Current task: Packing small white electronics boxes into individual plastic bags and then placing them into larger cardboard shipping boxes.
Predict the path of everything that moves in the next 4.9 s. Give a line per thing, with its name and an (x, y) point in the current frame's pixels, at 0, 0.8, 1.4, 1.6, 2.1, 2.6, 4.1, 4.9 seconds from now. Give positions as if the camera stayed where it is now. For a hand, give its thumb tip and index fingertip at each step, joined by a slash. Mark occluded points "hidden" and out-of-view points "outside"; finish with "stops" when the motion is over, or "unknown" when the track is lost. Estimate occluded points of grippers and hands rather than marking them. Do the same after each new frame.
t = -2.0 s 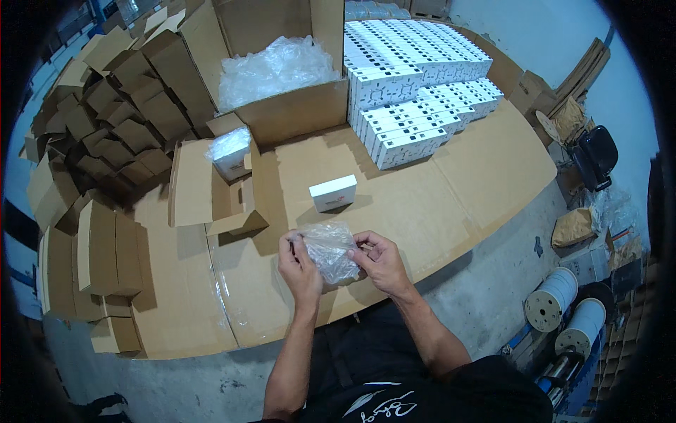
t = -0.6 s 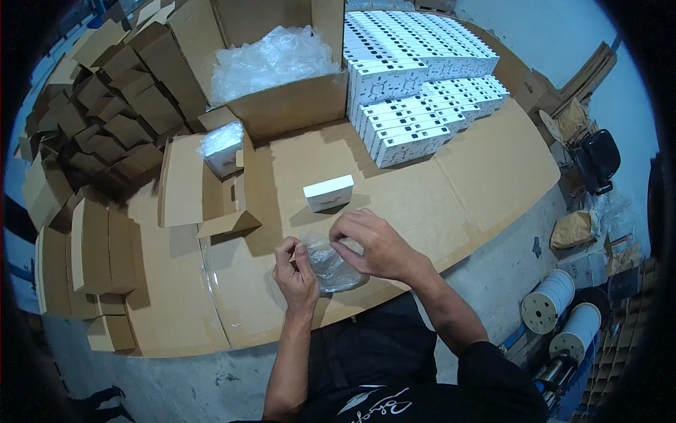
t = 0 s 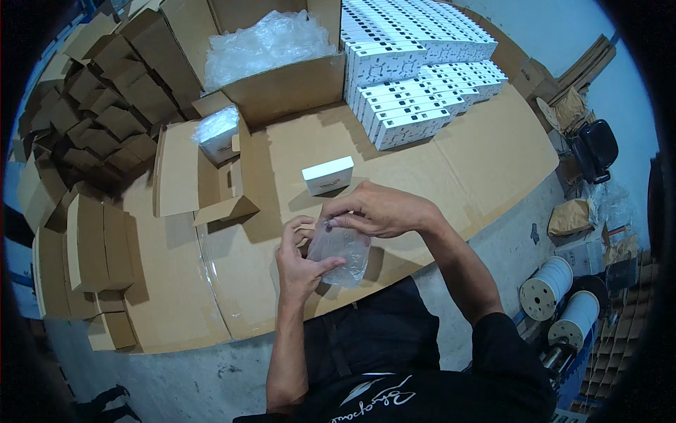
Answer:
small white electronics box: (327, 177) (327, 177) (327, 177) (327, 177) (354, 136) (340, 165) (324, 188) (323, 201)
clear plastic bag: (340, 252) (323, 239) (329, 225) (324, 219) (324, 213) (327, 216) (326, 205) (323, 198)
left hand: (343, 248)/(311, 222) (338, 251)/(308, 236) (329, 242)/(317, 226) (328, 238)/(317, 222) (325, 231)/(311, 218) (325, 232)/(312, 218) (310, 201)/(311, 194) (285, 181)/(299, 168)
right hand: (333, 224)/(326, 225) (351, 257)/(357, 254) (368, 204)/(366, 181) (350, 185)/(343, 155) (372, 150)/(382, 138) (362, 160)/(369, 150) (344, 197)/(337, 195) (351, 179)/(336, 177)

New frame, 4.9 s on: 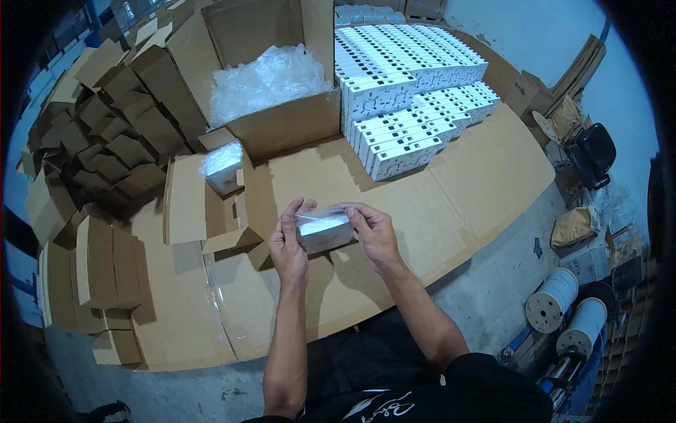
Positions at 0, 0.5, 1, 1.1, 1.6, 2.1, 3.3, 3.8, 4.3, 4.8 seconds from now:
small white electronics box: (323, 231) (330, 237) (331, 236) (331, 235) (332, 232) (330, 234) (241, 138) (230, 164) (224, 173) (228, 170)
clear plastic bag: (323, 227) (329, 236) (330, 232) (330, 231) (328, 229) (330, 234) (239, 137) (225, 165) (221, 172) (226, 169)
left hand: (288, 212)/(300, 199) (318, 242)/(317, 231) (312, 225)/(310, 229) (312, 221)/(306, 225) (311, 216)/(290, 203) (326, 237)/(322, 222) (319, 259)/(310, 242) stops
right hand: (349, 209)/(335, 207) (348, 237)/(340, 225) (345, 223)/(352, 227) (345, 219)/(353, 222) (347, 233)/(339, 219) (348, 233)/(342, 217) (264, 145)/(259, 135) (251, 155)/(242, 144) (246, 169)/(228, 160) (235, 170)/(233, 163)

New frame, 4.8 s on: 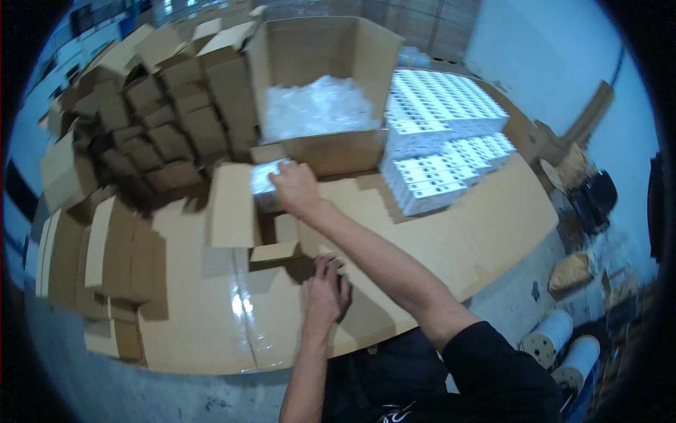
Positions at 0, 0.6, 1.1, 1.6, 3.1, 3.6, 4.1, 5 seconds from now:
small white electronics box: (443, 198) (443, 198) (443, 198) (448, 203) (357, 215) (357, 218) (362, 213) (362, 213)
left hand: (341, 280)/(337, 265) (331, 278)/(330, 267) (324, 275)/(325, 267) (325, 278)/(327, 268) (335, 234)/(329, 217) (340, 240)/(329, 217) (341, 216)/(335, 192) (311, 76)/(307, 73)
right hand: (273, 189)/(270, 182) (408, 185)/(412, 164) (447, 204)/(450, 188) (450, 211)/(453, 196) (366, 224)/(377, 204) (364, 233)/(374, 202) (373, 250)/(383, 219) (372, 254)/(380, 226)

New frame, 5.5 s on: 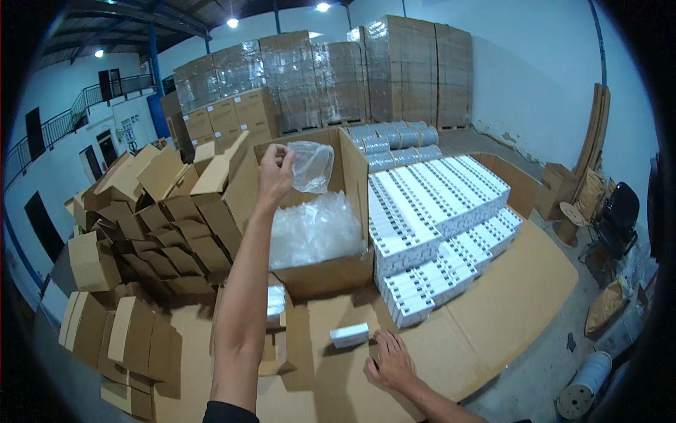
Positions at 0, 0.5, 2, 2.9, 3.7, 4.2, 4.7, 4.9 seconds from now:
clear plastic bag: (308, 166) (339, 358) (351, 374) (349, 383) (347, 388) (347, 386) (349, 381) (354, 371)
left hand: (293, 156)/(290, 156) (313, 354)/(312, 352) (332, 371)/(326, 368) (342, 380)/(338, 375) (355, 390)/(344, 377) (362, 396)/(348, 376) (359, 394)/(347, 375) (357, 391)/(345, 373)
right hand: (370, 360)/(379, 335) (367, 371)/(378, 351) (365, 376)/(361, 368) (375, 366)/(371, 369) (356, 388)/(355, 376) (354, 387)/(335, 377) (363, 388)/(353, 376) (363, 360)/(349, 344)

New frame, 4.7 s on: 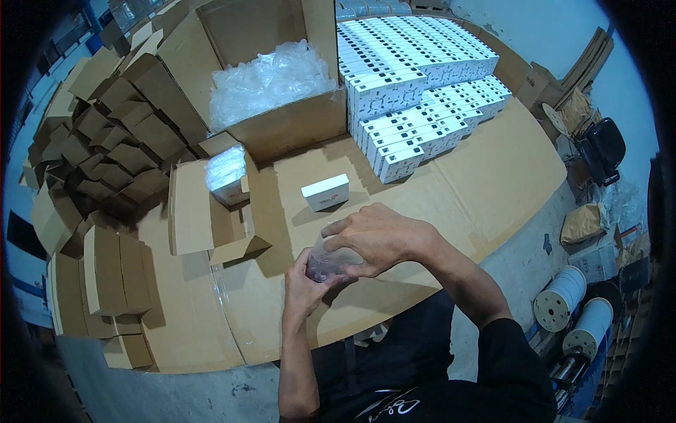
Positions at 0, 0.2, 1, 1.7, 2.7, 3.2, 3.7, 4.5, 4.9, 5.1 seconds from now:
small white electronics box: (325, 192) (325, 192) (332, 165) (336, 208) (327, 223) (331, 239) (334, 233) (338, 246) (337, 239) (338, 239)
clear plastic bag: (333, 259) (336, 246) (329, 242) (332, 246) (330, 245) (331, 235) (333, 230) (333, 244) (330, 235) (332, 235)
left hand: (347, 276)/(329, 253) (344, 271)/(326, 250) (337, 268)/(319, 248) (339, 269)/(320, 252) (316, 230)/(314, 224) (302, 224)/(310, 214) (295, 223)/(301, 210) (320, 243)/(314, 247) (316, 227)/(298, 222) (320, 228)/(293, 216)
right hand: (351, 266)/(336, 252) (345, 228)/(326, 209) (355, 177)/(356, 164) (360, 195)/(361, 186) (343, 227)/(338, 218) (347, 216)/(337, 210) (349, 213)/(338, 204) (351, 239)/(356, 239) (362, 232)/(362, 213) (351, 246)/(342, 232)

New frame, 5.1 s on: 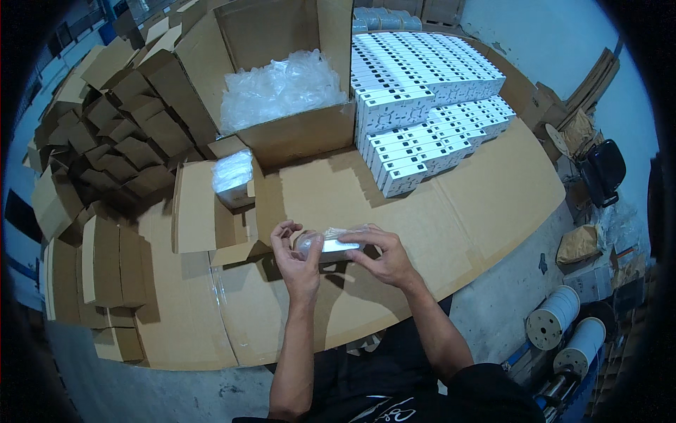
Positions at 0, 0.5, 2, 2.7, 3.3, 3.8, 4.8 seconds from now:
small white electronics box: (338, 249) (336, 249) (233, 189) (238, 182) (243, 180) (238, 195) (227, 199)
clear plastic bag: (333, 244) (336, 249) (229, 190) (234, 183) (240, 180) (234, 195) (224, 197)
left hand: (321, 237)/(295, 223) (332, 255)/(331, 239) (316, 276)/(311, 265) (314, 275)/(310, 264) (313, 274)/(309, 263) (314, 276)/(308, 264) (306, 276)/(303, 266)
right hand: (350, 257)/(342, 242) (349, 250)/(344, 235) (256, 188)/(248, 174) (263, 180)/(253, 165) (265, 175)/(252, 161) (255, 191)/(245, 179) (239, 199)/(237, 179)

